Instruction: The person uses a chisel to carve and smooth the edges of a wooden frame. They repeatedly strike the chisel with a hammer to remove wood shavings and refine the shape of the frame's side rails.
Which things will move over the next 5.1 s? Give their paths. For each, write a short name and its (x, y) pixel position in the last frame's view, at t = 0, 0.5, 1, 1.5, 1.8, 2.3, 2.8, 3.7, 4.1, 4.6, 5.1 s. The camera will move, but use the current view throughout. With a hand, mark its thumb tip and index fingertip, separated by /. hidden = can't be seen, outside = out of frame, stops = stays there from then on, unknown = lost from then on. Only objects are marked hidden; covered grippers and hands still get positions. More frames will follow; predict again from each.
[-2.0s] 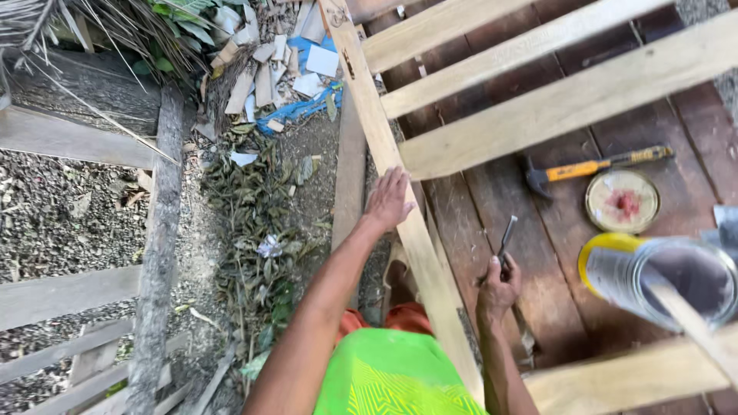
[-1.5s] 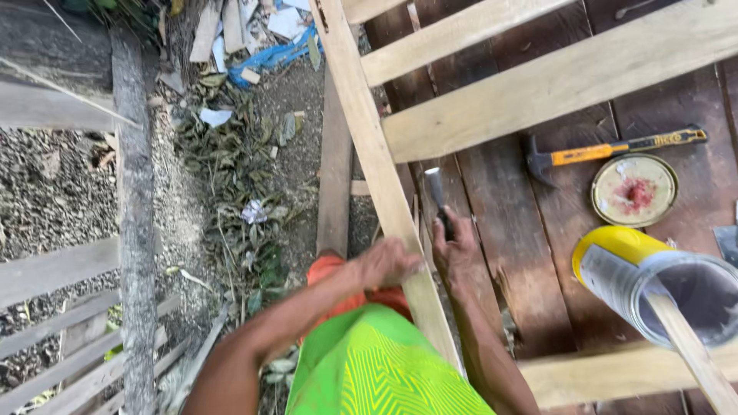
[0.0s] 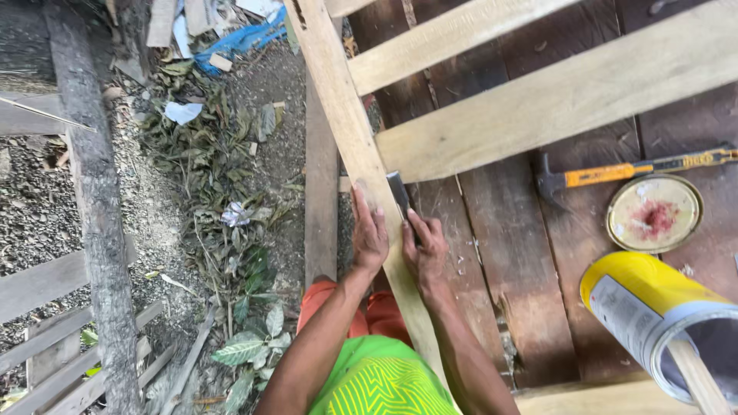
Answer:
steel chisel with dark green handle: (406, 213) (396, 183) (394, 184) (394, 180) (389, 158) (404, 175) (400, 174) (454, 233) (389, 129) (377, 130) (378, 130)
left hand: (379, 204)/(354, 183) (378, 206)/(354, 185) (378, 207)/(351, 186) (377, 207)/(353, 185) (379, 209)/(354, 187) (370, 170)/(351, 127) (351, 114)/(349, 85) (389, 218)/(386, 173) (342, 112)/(340, 107) (329, 45)/(300, 19) (328, 41)/(301, 16)
right hand: (405, 221)/(410, 207) (395, 196)/(399, 183) (393, 187)/(400, 175) (394, 186)/(400, 177) (386, 168)/(393, 158) (403, 186)/(406, 172) (397, 177)/(401, 164) (454, 246)/(460, 227) (384, 140)/(391, 124) (377, 144)/(380, 126) (375, 139)/(378, 123)

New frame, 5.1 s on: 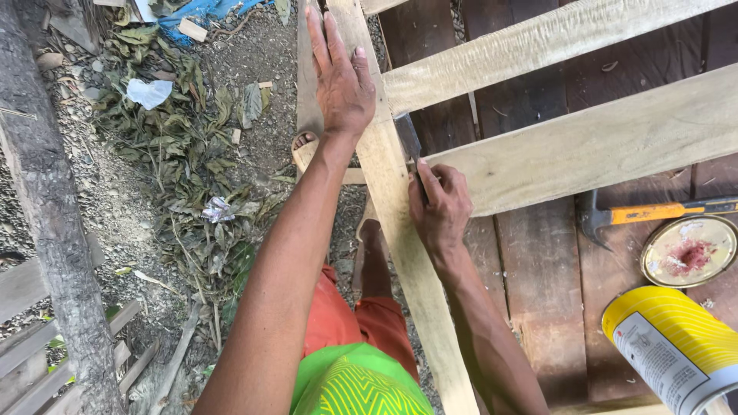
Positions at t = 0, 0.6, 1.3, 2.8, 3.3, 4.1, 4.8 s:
steel chisel with dark green handle: (417, 167) (420, 155) (404, 104) (388, 52) (383, 37) (379, 5) (387, 42)
right hand: (413, 177)/(419, 160) (414, 170)/(420, 151) (401, 122)/(407, 104) (383, 71)/(386, 47) (379, 56)/(381, 36) (377, 23)/(380, 5) (384, 67)/(387, 44)

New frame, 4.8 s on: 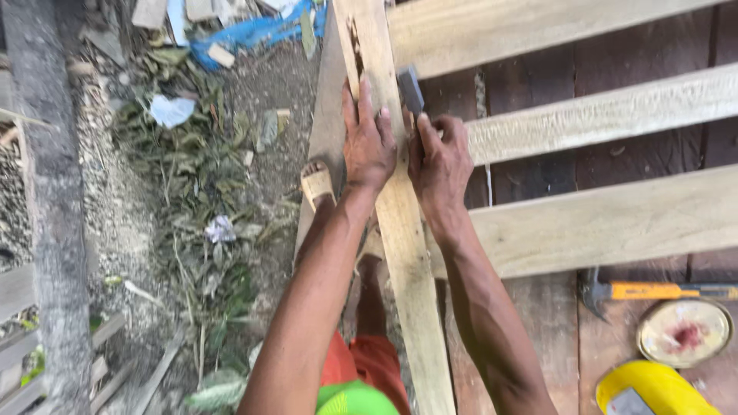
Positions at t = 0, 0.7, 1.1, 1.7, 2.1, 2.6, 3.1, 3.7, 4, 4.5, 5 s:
steel chisel with dark green handle: (420, 118) (421, 112) (418, 105) (420, 102) (413, 58) (409, 92) (408, 80) (406, 69) (386, 31) outside outside
left hand: (384, 108)/(360, 75) (386, 105)/(360, 71) (384, 107)/(358, 73) (386, 107)/(359, 71) (387, 109)/(358, 72) (383, 106)/(358, 73) (349, 26)/outside (335, 8)/outside (346, 2)/outside outside outside
right hand: (414, 137)/(420, 120) (420, 124)/(422, 106) (418, 115)/(421, 99) (415, 112)/(421, 95) (409, 76)/(411, 60) (403, 116)/(411, 89) (404, 95)/(413, 74) (398, 88)/(419, 65) (373, 49)/(394, 27) outside outside

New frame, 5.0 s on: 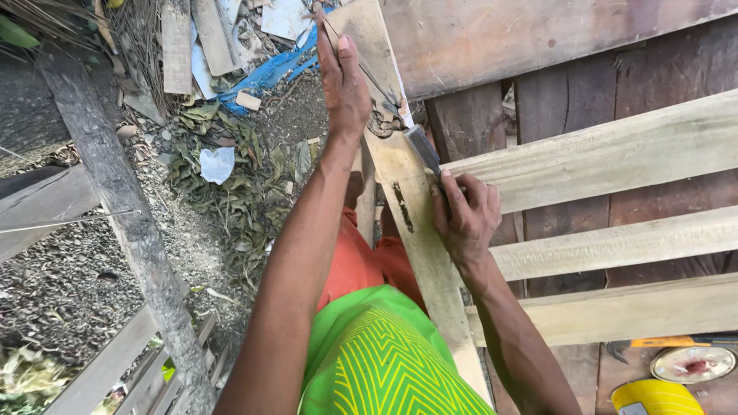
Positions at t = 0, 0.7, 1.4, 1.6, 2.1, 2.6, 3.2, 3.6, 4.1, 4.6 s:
steel chisel with dark green handle: (438, 171) (432, 210) (419, 208) (422, 210) (438, 184) (449, 172) (449, 182) (438, 184) (436, 188) (471, 168)
left hand: (342, 41)/(320, 13) (397, 195)/(394, 171) (403, 113)/(409, 99) (402, 106)/(409, 96) (411, 32)/(416, 5) (420, 209)/(458, 191) (429, 202)/(462, 197) (419, 200)/(450, 200) (419, 200)/(449, 201) (468, 187)/(491, 173)
right hand: (437, 188)/(444, 170) (426, 231)/(440, 215) (410, 218)/(427, 218) (413, 220)/(430, 218) (431, 202)/(451, 196) (439, 203)/(462, 194) (453, 207)/(461, 211) (514, 258)/(501, 251) (489, 261)/(478, 258) (500, 165)/(491, 191)

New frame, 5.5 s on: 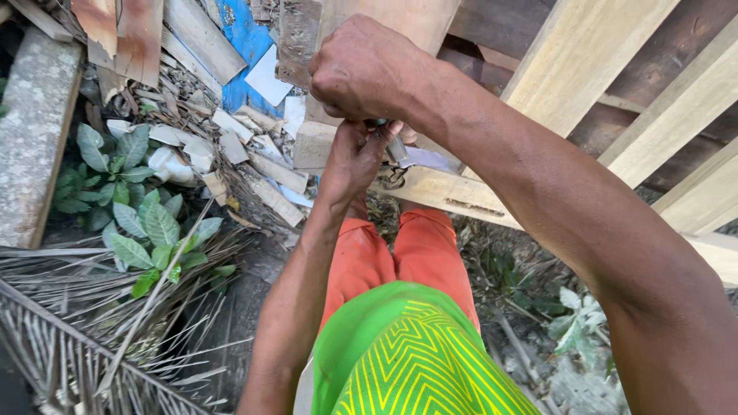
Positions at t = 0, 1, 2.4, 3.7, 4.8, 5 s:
steel chisel with dark green handle: (378, 124) (371, 120) (546, 251) (447, 244) (396, 226) (384, 223)
left hand: (397, 125)/(402, 122) (387, 130)/(385, 110) (259, 113)/(251, 100) (393, 228)/(393, 203) (354, 197)/(351, 165) (330, 173)/(332, 142)
right hand: (344, 97)/(347, 92) (255, 56)/(274, 50) (563, 263)/(521, 259) (441, 268)/(451, 249) (393, 234)/(388, 233) (378, 229)/(371, 232)

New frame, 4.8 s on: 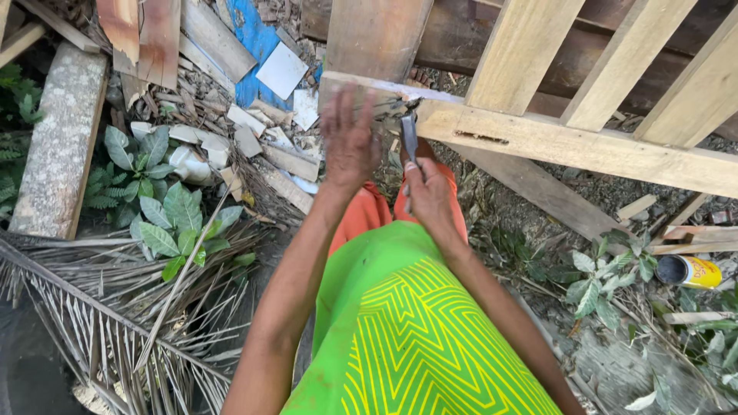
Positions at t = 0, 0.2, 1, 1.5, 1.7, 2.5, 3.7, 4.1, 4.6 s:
steel chisel with dark green handle: (412, 159) (400, 161) (432, 178) (415, 169) (412, 166) (418, 157) (414, 178) (416, 181) (421, 175)
left hand: (372, 129)/(369, 93) (349, 111)/(349, 80) (387, 181)/(392, 159) (402, 160)/(401, 145) (404, 149)/(412, 141) (401, 146)/(398, 123) (368, 126)/(359, 75) (372, 136)/(365, 81) (370, 135)/(364, 79)
right hand: (409, 165)/(405, 168) (395, 166)/(388, 173) (427, 181)/(428, 180) (412, 157)/(416, 162) (410, 154)/(415, 155) (415, 156)/(421, 153) (409, 155)/(410, 167) (407, 154)/(406, 173) (408, 144)/(411, 164)

